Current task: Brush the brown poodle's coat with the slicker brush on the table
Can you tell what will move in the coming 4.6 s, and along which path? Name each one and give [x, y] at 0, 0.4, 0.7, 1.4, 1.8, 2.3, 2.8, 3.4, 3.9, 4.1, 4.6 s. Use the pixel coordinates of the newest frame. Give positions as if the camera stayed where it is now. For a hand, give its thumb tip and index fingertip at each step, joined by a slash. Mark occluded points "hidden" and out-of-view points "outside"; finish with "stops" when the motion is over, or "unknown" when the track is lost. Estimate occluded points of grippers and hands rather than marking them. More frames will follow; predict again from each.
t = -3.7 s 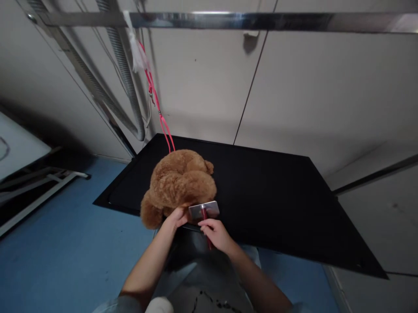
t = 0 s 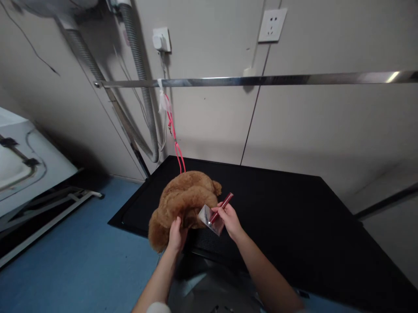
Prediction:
slicker brush with red handle: [214, 217] [234, 199] [231, 204] [214, 220] [226, 200] [210, 217] [216, 202] [215, 205] [228, 198] [218, 208] [209, 227]
left hand: [179, 216]/[186, 210] [208, 218]/[202, 198] [206, 220]/[202, 200] [206, 221]/[201, 204] [207, 224]/[203, 206] [207, 225]/[202, 207] [207, 226]/[202, 208] [204, 227]/[200, 211] [204, 225]/[200, 210] [202, 219]/[186, 208] [205, 218]/[210, 220]
right hand: [224, 203]/[225, 203] [237, 197]/[236, 197] [234, 200]/[235, 200] [224, 203]/[225, 203] [230, 197]/[230, 196] [219, 209]/[217, 205] [219, 201]/[218, 197] [217, 199]/[217, 197] [226, 195]/[227, 194] [219, 201]/[222, 200] [213, 216]/[217, 211]

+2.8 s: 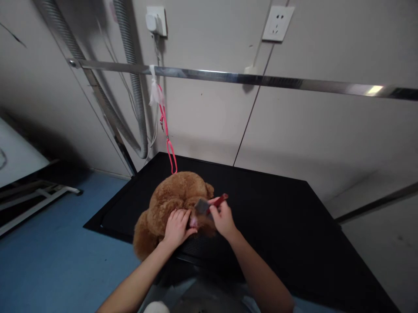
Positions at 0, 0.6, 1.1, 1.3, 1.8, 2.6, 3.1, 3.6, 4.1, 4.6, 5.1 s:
slicker brush with red handle: [208, 206] [207, 209] [220, 202] [209, 212] [199, 232] [193, 239] [206, 206] [214, 218] [210, 240] [193, 229] [176, 264]
brown poodle: [176, 206] [176, 208] [177, 209] [175, 207] [175, 209] [172, 215] [174, 218] [174, 213] [180, 206] stops
left hand: [196, 231]/[192, 211] [194, 232]/[189, 214] [193, 229]/[189, 214] [192, 223]/[174, 211] [194, 221]/[200, 223] [193, 238]/[191, 236] [185, 237]/[186, 232] [181, 232]/[181, 230] [195, 216]/[195, 215] [193, 204]/[185, 211] [191, 203]/[182, 211]
right hand: [210, 205]/[210, 200] [209, 203]/[209, 200] [218, 199]/[219, 198] [211, 204]/[213, 203] [203, 221]/[208, 214] [202, 211]/[205, 208] [201, 207]/[203, 202] [220, 213]/[221, 211] [203, 255]/[198, 257] [187, 245]/[191, 243] [175, 267]/[176, 266]

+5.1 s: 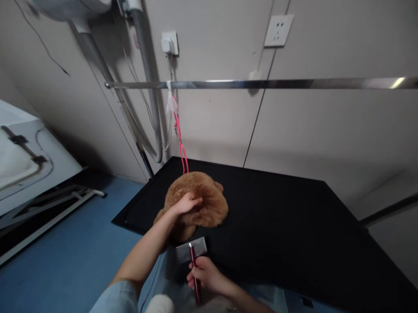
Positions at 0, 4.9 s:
slicker brush with red handle: [192, 253] [184, 251]
right hand: [191, 256]/[192, 256] [180, 249]/[183, 249]

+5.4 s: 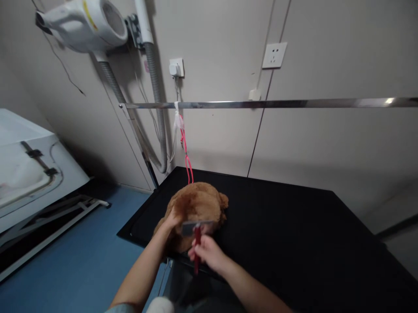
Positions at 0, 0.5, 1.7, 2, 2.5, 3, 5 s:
slicker brush with red handle: [198, 232] hidden [209, 258] [212, 238] [214, 275] [210, 302] [224, 260]
brown poodle: hidden [196, 212] [199, 217] [200, 216] [200, 219] stops

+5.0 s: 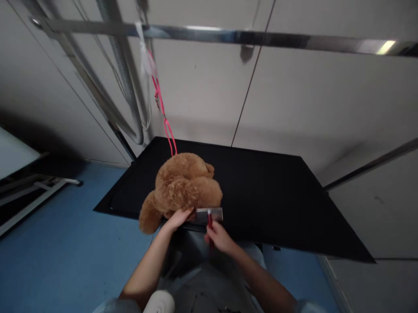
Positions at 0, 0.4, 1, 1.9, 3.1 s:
slicker brush with red handle: [210, 218] [210, 212] [235, 198] [206, 194] [236, 184]
brown poodle: [183, 190] [186, 190] [186, 190] [189, 186] [193, 194]
left hand: [192, 209]/[193, 218] [187, 188]/[186, 189] [186, 191]/[184, 195] [200, 176]/[193, 181] [220, 201]/[206, 199]
right hand: [207, 239]/[207, 239] [208, 221]/[208, 223] [232, 202]/[232, 206] [217, 200]/[215, 202] [240, 193]/[235, 190]

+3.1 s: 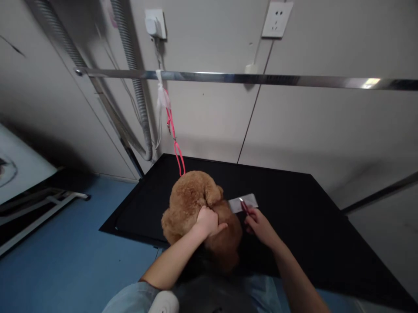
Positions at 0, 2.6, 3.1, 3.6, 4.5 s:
slicker brush with red handle: [244, 206] [184, 200] [192, 185] [189, 198] [192, 185]
brown poodle: [199, 216] [196, 223] [196, 225] [195, 225] [195, 229]
left hand: [228, 224]/[213, 221] [184, 225]/[168, 210] [184, 228]/[170, 212] [193, 244]/[199, 231] [187, 240]/[190, 236]
right hand: [248, 216]/[243, 213] [185, 196]/[185, 195] [191, 185]/[191, 185] [189, 191]/[189, 190] [189, 192]/[189, 191]

